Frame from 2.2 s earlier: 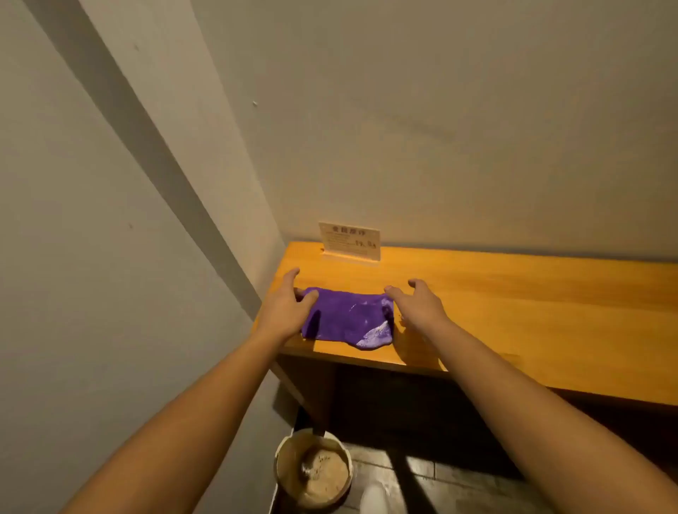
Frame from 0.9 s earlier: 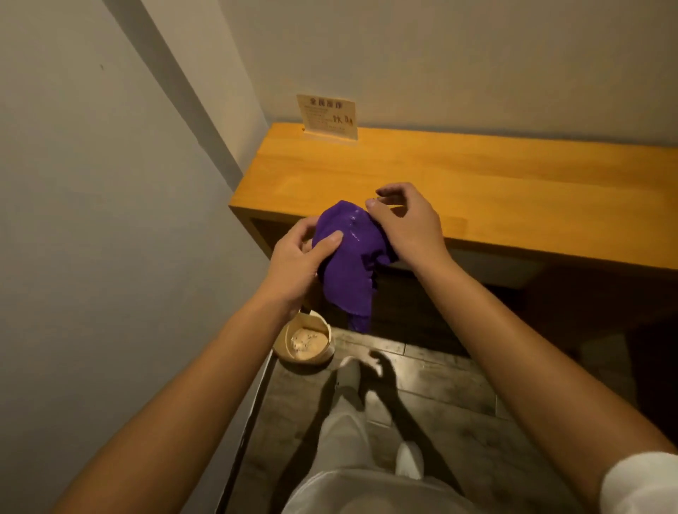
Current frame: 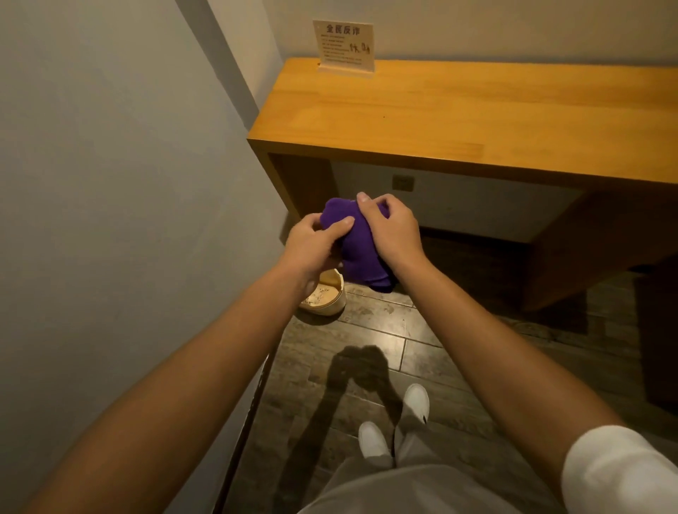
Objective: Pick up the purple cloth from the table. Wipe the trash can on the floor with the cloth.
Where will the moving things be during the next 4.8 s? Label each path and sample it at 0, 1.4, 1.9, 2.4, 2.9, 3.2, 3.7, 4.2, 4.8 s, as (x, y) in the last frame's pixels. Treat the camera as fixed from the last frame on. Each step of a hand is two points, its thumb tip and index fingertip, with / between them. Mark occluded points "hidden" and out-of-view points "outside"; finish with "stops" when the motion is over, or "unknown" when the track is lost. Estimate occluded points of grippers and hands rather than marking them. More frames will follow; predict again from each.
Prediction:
purple cloth: (358, 242) (366, 280) (353, 283) (350, 295) (364, 293) (360, 289) (362, 293) (386, 293) (359, 293)
beige plastic trash can: (322, 294) (316, 288) (342, 300) (347, 300) stops
left hand: (352, 219)/(338, 214) (336, 291)/(334, 286) (336, 291)/(336, 289) (336, 297)/(332, 289) (344, 293)/(344, 286) (344, 291)/(345, 283) (352, 290)/(355, 284) (343, 287)/(346, 284) (338, 284)/(345, 284)
right hand: (362, 194)/(362, 208) (356, 270)/(361, 267) (350, 273)/(353, 265) (349, 294)/(348, 285) (365, 284)/(363, 276) (356, 278)/(355, 271) (362, 287)/(359, 277) (386, 284)/(387, 278) (359, 291)/(359, 280)

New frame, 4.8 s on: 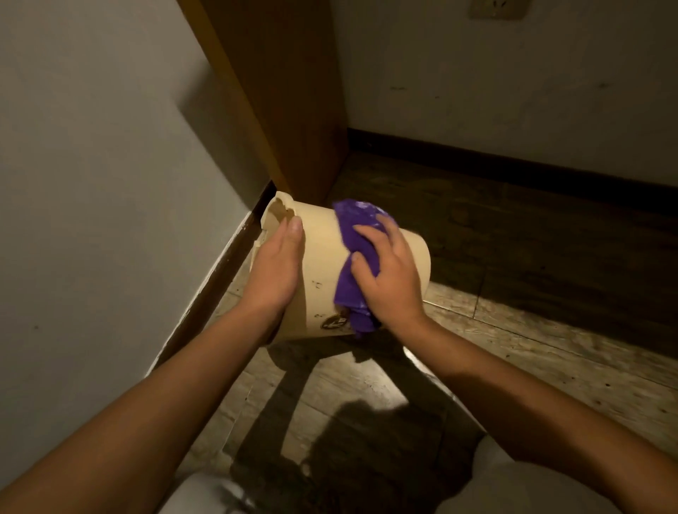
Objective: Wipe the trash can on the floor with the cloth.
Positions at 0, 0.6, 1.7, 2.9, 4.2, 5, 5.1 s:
purple cloth: (357, 260) (413, 244) (411, 277) (436, 263) (429, 265) (412, 281) (424, 297)
beige plastic trash can: (332, 269) (334, 260) (334, 256) (347, 263) (344, 260) (336, 271) (339, 272)
left hand: (292, 216)/(314, 223) (328, 256)/(323, 221) (325, 260)/(335, 242) (330, 256)/(334, 277) (339, 270)/(334, 230) (314, 299)/(326, 271) (317, 303)/(331, 270)
right hand: (356, 254)/(359, 228) (423, 220)/(428, 199) (424, 248)/(435, 240) (447, 230)/(463, 226) (436, 236)/(448, 221) (411, 256)/(419, 245) (427, 265)/(433, 259)

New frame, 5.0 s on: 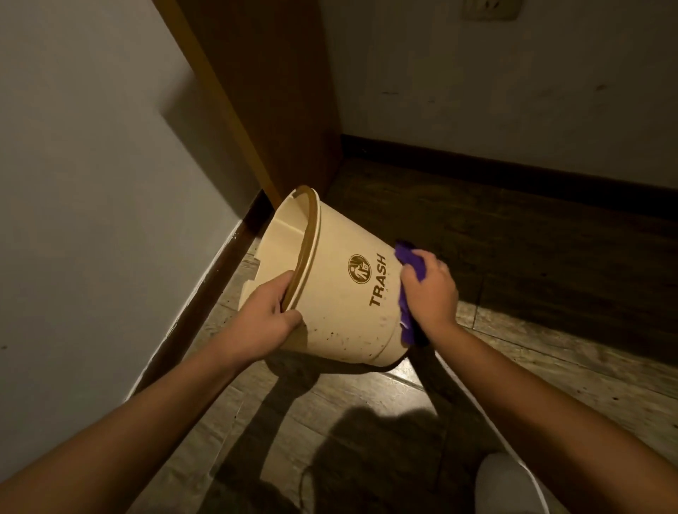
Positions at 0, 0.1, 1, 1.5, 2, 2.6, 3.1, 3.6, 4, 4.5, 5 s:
purple cloth: (408, 291) (421, 308) (405, 295) (374, 258) (391, 289) (352, 258) (424, 333) (355, 281) (416, 347) (341, 280) (409, 338)
beige plastic trash can: (326, 283) (329, 284) (323, 279) (331, 279) (317, 286) (330, 278) (324, 287) (338, 289) (317, 293) (307, 291) (313, 288)
left hand: (302, 313)/(315, 283) (306, 318)/(321, 282) (303, 314)/(315, 280) (307, 292)/(315, 265) (297, 327)/(314, 289) (326, 301)/(344, 242) (314, 299)/(325, 253) (319, 277)/(336, 242) (305, 335)/(330, 314) (301, 308)/(322, 300) (303, 295)/(320, 289)
right hand: (407, 265)/(415, 253) (424, 274)/(430, 267) (401, 286)/(408, 270) (369, 239)/(381, 210) (387, 270)/(395, 251) (345, 239)/(363, 209) (418, 301)/(430, 289) (347, 267)/(361, 234) (405, 313)/(416, 303) (325, 283)/(340, 245) (395, 326)/(411, 299)

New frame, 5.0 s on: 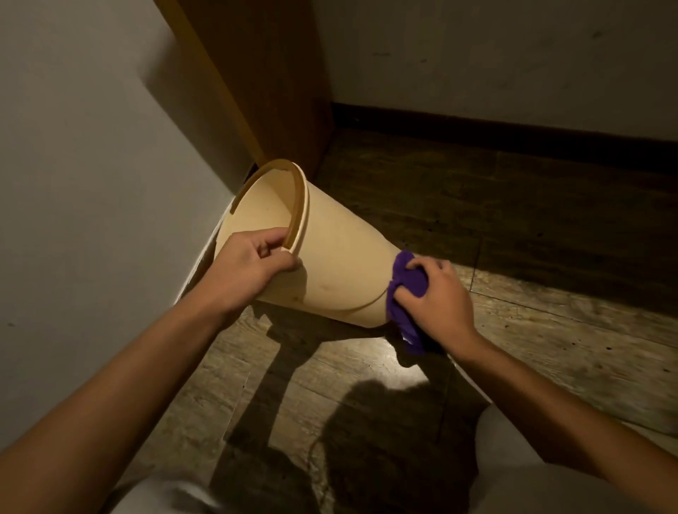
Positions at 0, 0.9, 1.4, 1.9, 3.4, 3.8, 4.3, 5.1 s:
purple cloth: (408, 299) (366, 237) (427, 226) (361, 243) (354, 235) (369, 262) (420, 238) (443, 285)
beige plastic trash can: (310, 248) (312, 267) (319, 268) (306, 271) (313, 267) (309, 272) (322, 263) (320, 268)
left hand: (301, 256)/(317, 248) (276, 210)/(297, 228) (257, 214)/(282, 217) (254, 216)/(277, 222) (278, 216)/(298, 211) (257, 225)/(270, 222) (271, 219)/(279, 210) (304, 231)/(312, 224)
right hand: (393, 288)/(408, 261) (355, 237)/(377, 201) (420, 212)/(445, 183) (350, 233)/(368, 201) (336, 254)/(350, 207) (357, 280)/(367, 246) (408, 232)/(436, 201) (442, 259)/(461, 250)

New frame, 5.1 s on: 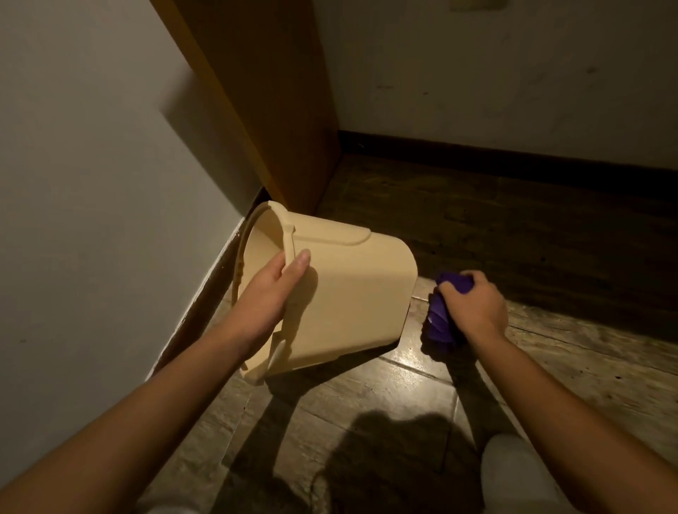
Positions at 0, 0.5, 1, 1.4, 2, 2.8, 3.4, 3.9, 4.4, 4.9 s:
purple cloth: (446, 308) (396, 260) (436, 292) (388, 269) (405, 297) (426, 296) (320, 249) (429, 301) (352, 328) (412, 297)
beige plastic trash can: (323, 290) (322, 291) (323, 287) (322, 292) (333, 314) (330, 291) (341, 288) (310, 268) (249, 260) (253, 253)
left hand: (308, 255)/(317, 248) (312, 331)/(303, 325) (305, 307)/(306, 284) (282, 326)/(301, 301) (275, 320)/(287, 271) (281, 297)/(286, 257) (295, 285)/(298, 245) (279, 266)/(274, 229) (311, 234)/(303, 225) (316, 197)/(284, 191)
right hand: (444, 282)/(463, 274) (379, 242)/(382, 215) (425, 258)/(437, 249) (376, 239)/(392, 212) (395, 274)/(407, 257) (418, 275)/(436, 253) (317, 274)/(318, 226) (408, 289)/(419, 258) (315, 304)/(326, 252) (369, 272)/(376, 218)

